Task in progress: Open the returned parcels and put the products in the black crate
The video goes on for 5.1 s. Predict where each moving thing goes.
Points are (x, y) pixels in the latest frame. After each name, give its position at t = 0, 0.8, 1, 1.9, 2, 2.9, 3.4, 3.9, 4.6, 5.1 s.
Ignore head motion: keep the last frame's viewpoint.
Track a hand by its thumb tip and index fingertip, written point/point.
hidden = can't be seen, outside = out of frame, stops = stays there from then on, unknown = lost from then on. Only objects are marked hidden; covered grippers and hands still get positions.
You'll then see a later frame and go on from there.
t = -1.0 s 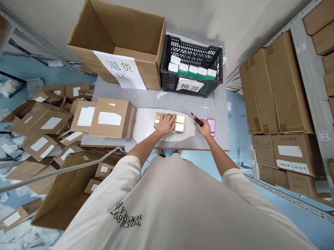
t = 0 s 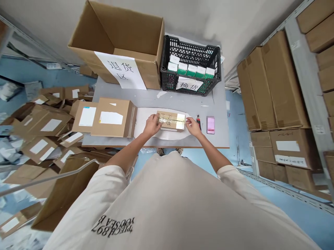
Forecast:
white packing wrap: hidden (168, 122) (168, 122) (168, 122) (168, 122) (168, 122) (172, 120) (172, 121) (175, 121) (177, 121)
left hand: (161, 124)/(160, 113) (160, 124)/(162, 122) (162, 131)/(164, 129) (158, 132)/(159, 119) (159, 132)/(160, 116) (162, 133)/(164, 113) stops
right hand: (186, 122)/(185, 119) (181, 118)/(180, 114) (181, 120)/(180, 114) (179, 123)/(180, 114) (180, 123)/(181, 114) (184, 116)/(180, 112) (168, 125)/(165, 121) (172, 125)/(166, 122) (164, 125)/(163, 118) (166, 126)/(164, 119)

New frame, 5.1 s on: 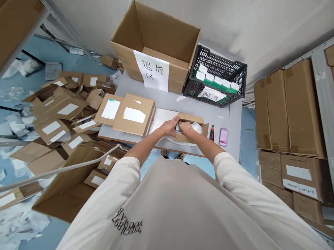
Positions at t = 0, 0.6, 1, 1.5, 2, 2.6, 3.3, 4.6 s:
white packing wrap: (194, 128) (196, 128) (187, 132) (191, 140) (187, 134) (187, 134) (188, 136) (195, 128)
green and white product box: (178, 127) (182, 126) (187, 122) (196, 116) (219, 105) (212, 118) (214, 120) (214, 120)
left hand: (177, 139)/(180, 117) (176, 138)/(180, 117) (176, 138)/(179, 117) (177, 136)/(179, 117) (173, 129)/(179, 117) (177, 118)/(177, 114) (185, 130)/(182, 128) (181, 129)/(183, 127)
right hand: (181, 130)/(180, 123) (184, 130)/(184, 123) (189, 129)/(192, 119) (196, 117)/(204, 111) (219, 107)/(228, 104) (211, 120)/(218, 117) (192, 134)/(192, 128) (199, 133)/(198, 127)

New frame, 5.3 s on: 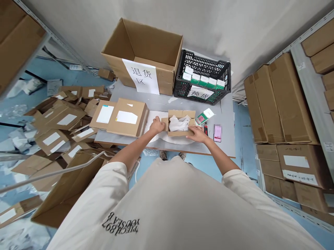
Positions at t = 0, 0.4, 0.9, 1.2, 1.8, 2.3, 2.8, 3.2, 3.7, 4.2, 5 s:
small cardboard parcel: (181, 124) (183, 123) (182, 121) (182, 121) (179, 117) (165, 103) stops
white packing wrap: (179, 124) (179, 124) (179, 124) (180, 118) (177, 113) (162, 100) stops
green and white product box: (205, 117) (205, 117) (205, 117) (205, 117) (205, 117) (205, 117) (205, 117) (203, 116) (201, 119) (188, 126) (188, 125)
left hand: (164, 122)/(161, 120) (179, 127)/(177, 121) (170, 127)/(173, 124) (171, 129)/(174, 127) (167, 124)/(172, 123) (161, 119)/(167, 111) (165, 118)/(170, 112) (184, 120)/(188, 117) (191, 123)/(193, 115) (185, 131)/(186, 121) (184, 130)/(187, 119)
right hand: (186, 136)/(186, 128) (186, 136)/(187, 128) (192, 127)/(193, 124) (188, 131)/(190, 126) (187, 130)/(186, 121) (174, 115)/(174, 106) (181, 115)/(183, 105) (204, 117)/(208, 110) (203, 121)/(205, 113) (190, 131)/(188, 121) (194, 115)/(195, 115)

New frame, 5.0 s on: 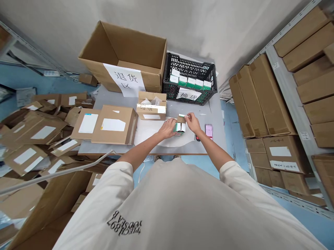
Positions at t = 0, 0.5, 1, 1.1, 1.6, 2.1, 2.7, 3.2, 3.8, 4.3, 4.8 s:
cream bottle with shiny lid: hidden hidden (180, 128) (180, 128) (180, 128) (179, 127) (184, 123) (195, 115) (193, 122) stops
left hand: (177, 133)/(178, 122) (178, 133)/(181, 125) (178, 134)/(179, 127) (178, 134)/(177, 130) (176, 133)/(175, 131) (178, 133)/(178, 125) (177, 133)/(180, 118) (177, 133)/(180, 120) (171, 129)/(172, 125) (177, 129)/(176, 127) (175, 130)/(177, 127)
right hand: (185, 117)/(186, 117) (181, 127)/(179, 119) (188, 128)/(184, 125) (187, 128)/(183, 127) (179, 130)/(181, 129) (180, 130)/(180, 124) (187, 121)/(190, 115) (197, 113)/(202, 109) (193, 121)/(194, 119) (186, 128)/(186, 128) (181, 134)/(183, 129)

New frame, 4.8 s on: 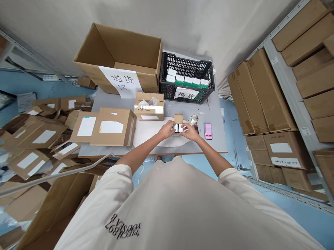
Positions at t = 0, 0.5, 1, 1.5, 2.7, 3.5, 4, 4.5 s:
green and white product box: (178, 127) (166, 124) (168, 119) (171, 130) stops
cream bottle with shiny lid: (193, 122) (193, 122) (191, 121) (191, 120) (186, 112) (185, 113) (183, 113) (182, 110)
left hand: (174, 129)/(175, 126) (163, 127)/(165, 124) (172, 124)/(176, 120) (186, 126)/(184, 119) (188, 123)/(184, 112) (186, 120)/(181, 107) (186, 116)/(180, 108) (184, 112)/(180, 109)
right hand: (180, 133)/(181, 128) (170, 131)/(170, 126) (192, 122)/(193, 118) (194, 115)/(195, 112) (186, 117)/(189, 114) (187, 115)/(188, 111) (188, 113)/(187, 111) (188, 113)/(186, 109)

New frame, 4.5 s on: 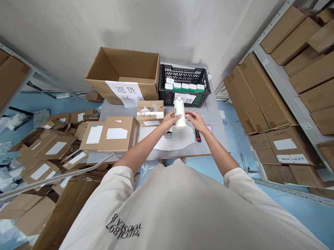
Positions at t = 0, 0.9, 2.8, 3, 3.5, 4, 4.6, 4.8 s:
green and white product box: (168, 131) (168, 131) hidden (163, 129) (165, 128) (165, 126) stops
cream bottle with shiny lid: (180, 112) (183, 115) (172, 124) (172, 125) (171, 128) (171, 128) hidden hidden
left hand: (182, 114)/(179, 112) (172, 122)/(172, 114) unknown
right hand: (186, 114)/(184, 111) (184, 113)/(187, 104) (172, 128)/(171, 116) (171, 128)/(171, 119) (169, 132)/(171, 126) (177, 126)/(177, 124) (175, 128)/(176, 123) (173, 129)/(173, 126)

